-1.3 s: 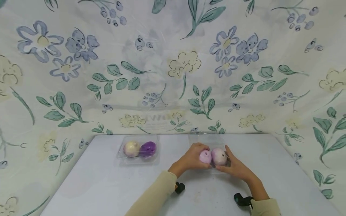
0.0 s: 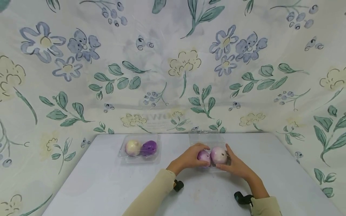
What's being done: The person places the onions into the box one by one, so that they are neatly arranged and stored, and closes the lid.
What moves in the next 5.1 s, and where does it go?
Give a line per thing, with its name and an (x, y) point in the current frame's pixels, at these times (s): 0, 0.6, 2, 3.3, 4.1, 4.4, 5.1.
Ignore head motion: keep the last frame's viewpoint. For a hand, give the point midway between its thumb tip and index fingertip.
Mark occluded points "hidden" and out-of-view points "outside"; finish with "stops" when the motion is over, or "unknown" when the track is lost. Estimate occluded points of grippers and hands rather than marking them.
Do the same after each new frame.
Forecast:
left hand: (201, 156) (197, 151) (183, 132) (184, 137) (184, 138) (184, 137) (191, 143)

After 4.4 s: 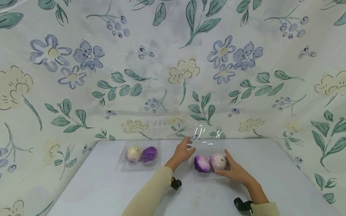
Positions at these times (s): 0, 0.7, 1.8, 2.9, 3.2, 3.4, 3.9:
purple and white onion: (202, 164) (202, 164) (202, 164) (202, 164) (196, 159) (194, 158) (187, 156)
clear plastic clamshell box: (209, 158) (210, 160) (207, 160) (204, 159) (204, 159) (202, 158) (196, 156)
pale pink onion: (218, 161) (218, 161) (218, 161) (218, 161) (209, 156) (207, 156) (201, 154)
left hand: (184, 142) (191, 148) (187, 159) (185, 159) (186, 157) (185, 158) (178, 155)
right hand: (211, 159) (211, 159) (214, 156) (217, 156) (210, 153) (205, 155) (198, 153)

